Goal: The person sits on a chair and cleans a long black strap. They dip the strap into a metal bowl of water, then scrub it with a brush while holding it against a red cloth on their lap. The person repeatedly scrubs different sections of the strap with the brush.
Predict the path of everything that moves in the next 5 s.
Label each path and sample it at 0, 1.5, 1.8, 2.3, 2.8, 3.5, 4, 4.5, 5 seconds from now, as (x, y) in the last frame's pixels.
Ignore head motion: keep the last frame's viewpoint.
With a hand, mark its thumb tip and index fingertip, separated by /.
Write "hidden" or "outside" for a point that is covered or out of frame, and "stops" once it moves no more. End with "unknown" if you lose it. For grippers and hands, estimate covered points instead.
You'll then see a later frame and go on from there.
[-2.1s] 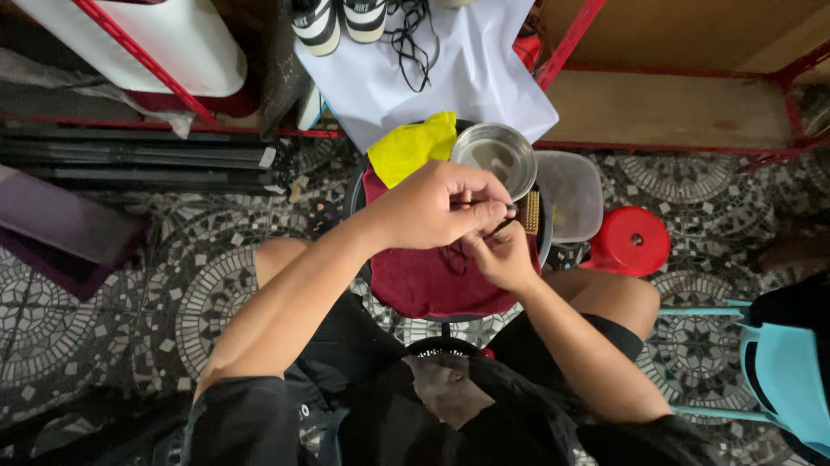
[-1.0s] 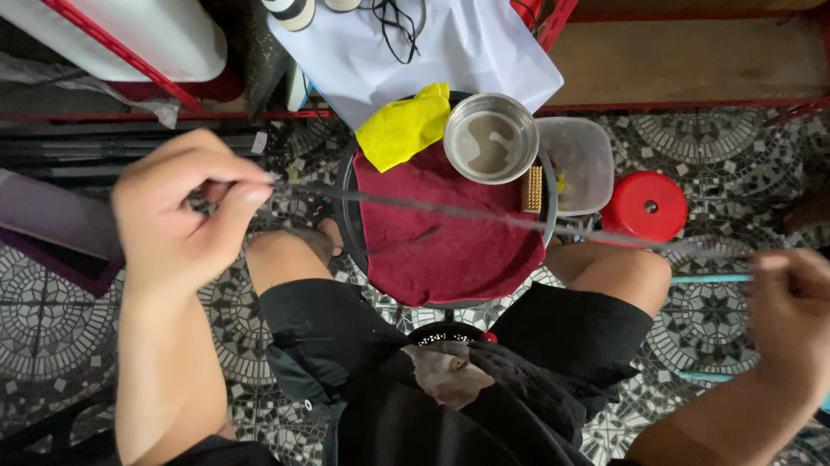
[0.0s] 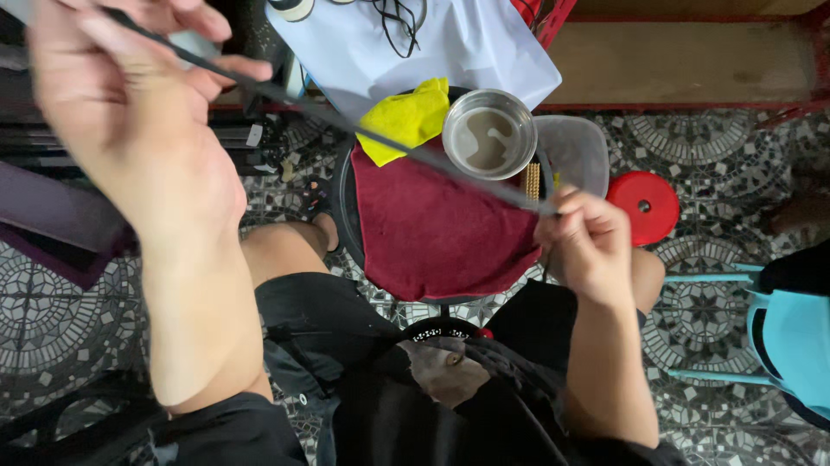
long black shoelace: (383, 138) (474, 135) (477, 137) (486, 117) (480, 138) (505, 106) (490, 116) stops
left hand: outside (327, 182)/(350, 188) (324, 181)/(351, 188) (321, 179)/(350, 186) (323, 182)/(352, 188) (312, 181)/(350, 187) (305, 188)/(351, 188) stops
right hand: (567, 214)/(559, 220) (465, 140)/(471, 121) (475, 146)/(470, 127) (481, 127)/(476, 107) (477, 151)/(481, 119) (485, 101)/(498, 119) (500, 80)/(490, 121) (495, 103)/(492, 123) (473, 99)/(471, 120)

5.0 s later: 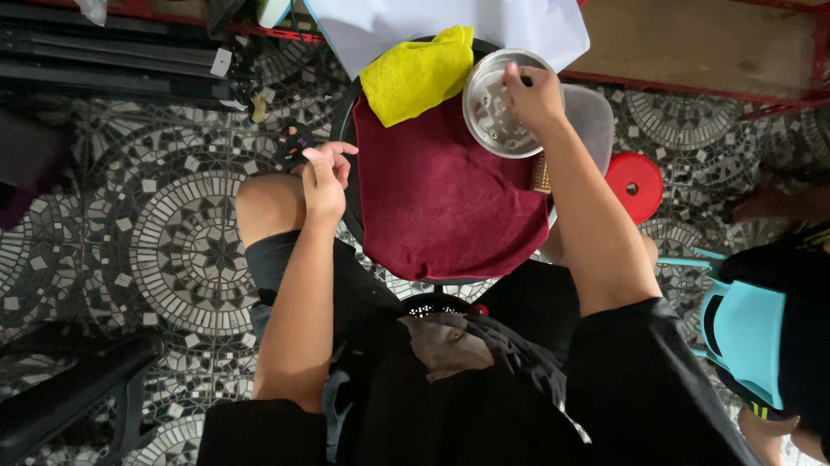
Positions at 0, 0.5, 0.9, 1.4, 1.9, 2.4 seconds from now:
long black shoelace: (525, 82) (525, 92) (525, 101) (518, 121) (531, 223) (586, 276)
left hand: (307, 153)/(357, 154) (307, 154)/(357, 154) (315, 156)/(364, 156) (458, 184)/(452, 157) (479, 199)/(481, 190) (460, 253)/(445, 207)
right hand: (508, 63)/(502, 88) (526, 80)/(521, 93) (525, 79)/(516, 85) (532, 109)/(534, 134) (587, 221)/(587, 213) (651, 268)/(668, 259)

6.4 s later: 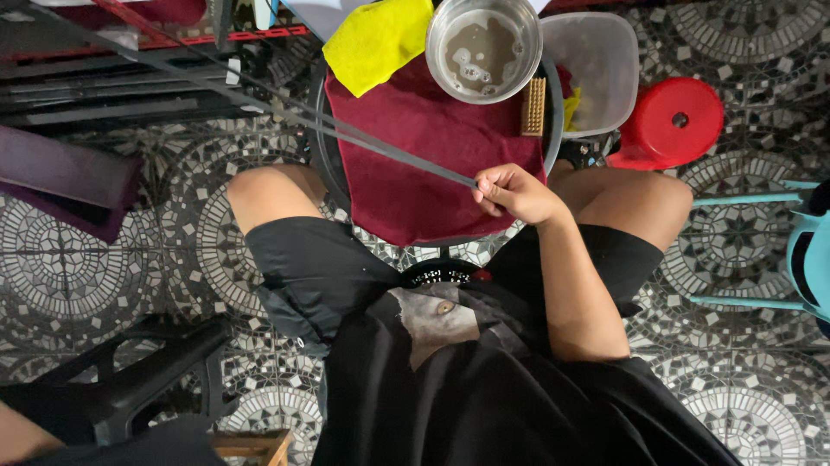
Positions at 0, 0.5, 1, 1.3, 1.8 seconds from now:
long black shoelace: (292, 110) (289, 112) (337, 127) (345, 125) (328, 126)
right hand: (477, 182)/(480, 204) (480, 181)/(481, 199) (507, 162)/(504, 175) (514, 165)/(511, 175) (512, 173)/(509, 181)

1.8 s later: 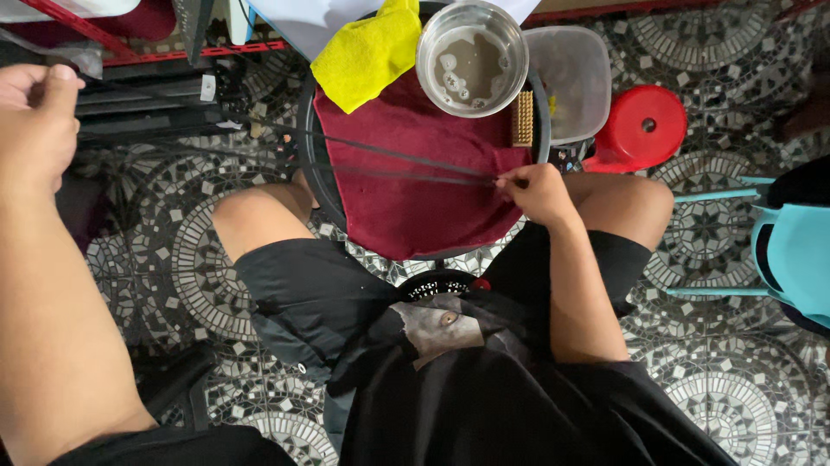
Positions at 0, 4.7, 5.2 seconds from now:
long black shoelace: (318, 142) (275, 140) (273, 146)
right hand: (501, 182)/(499, 190) (448, 215)/(453, 234) (446, 223)/(450, 242)

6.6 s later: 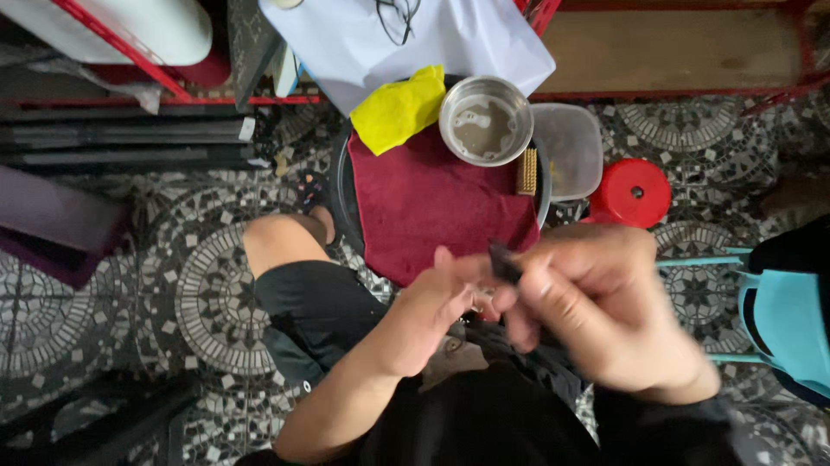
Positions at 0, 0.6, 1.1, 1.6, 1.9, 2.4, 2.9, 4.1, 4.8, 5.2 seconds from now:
long black shoelace: (499, 264) (498, 266) (411, 222) (414, 210) (434, 198) (463, 214) (446, 213) (445, 212) (511, 191) (502, 189)
wooden scrub brush: (527, 171) (527, 171) (527, 171) (527, 171) (525, 166) (540, 185) (465, 225) (532, 197) (568, 205) (564, 202)
left hand: (439, 254)/(527, 274) (486, 332)/(457, 358) (292, 247)/(293, 271) (305, 231)/(306, 252) (372, 248)/(371, 263) (391, 278)/(380, 297) (424, 285)/(396, 306) (378, 249)/(360, 235) (507, 195)/(503, 191) (491, 221)/(479, 198)
right hand: (524, 280)/(499, 311) (509, 178)/(485, 190) (521, 178)/(506, 200) (496, 199)/(511, 187) (504, 178)/(537, 164) (526, 195)/(538, 191) (474, 212)/(459, 213) (516, 194)/(515, 208) (596, 202)/(559, 197) (577, 197)/(565, 195)

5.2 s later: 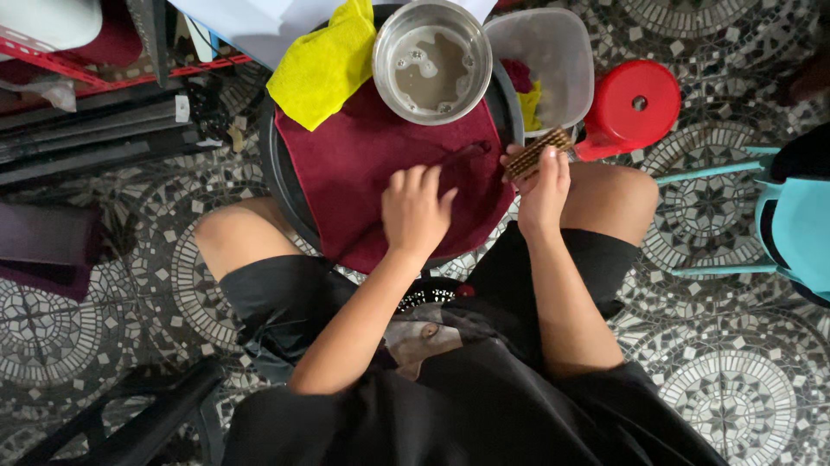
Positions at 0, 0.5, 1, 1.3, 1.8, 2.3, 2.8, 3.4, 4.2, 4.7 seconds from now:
long black shoelace: (460, 155) (418, 191) (411, 201) (410, 206) (440, 181) (439, 183) (417, 186) (405, 205) (414, 204) (414, 200)
wooden scrub brush: (538, 154) (442, 179) (432, 184) (431, 185) (402, 208) (419, 204) (488, 164) (421, 187) (439, 177) (438, 175)
left hand: (453, 194)/(436, 170) (408, 207)/(404, 206) (402, 212)/(401, 215) (402, 212)/(400, 214) (400, 221)/(396, 217) (393, 216)/(389, 215) (397, 219)/(384, 206) (405, 205)/(404, 209) stops
right hand: (550, 149)/(537, 146) (435, 189)/(450, 163) (429, 199)/(435, 172) (431, 200)/(438, 176) (407, 221)/(408, 195) (426, 216)/(426, 190) (471, 174)/(490, 148) (426, 197)/(433, 181) (433, 194)/(440, 184) (436, 192)/(447, 178)

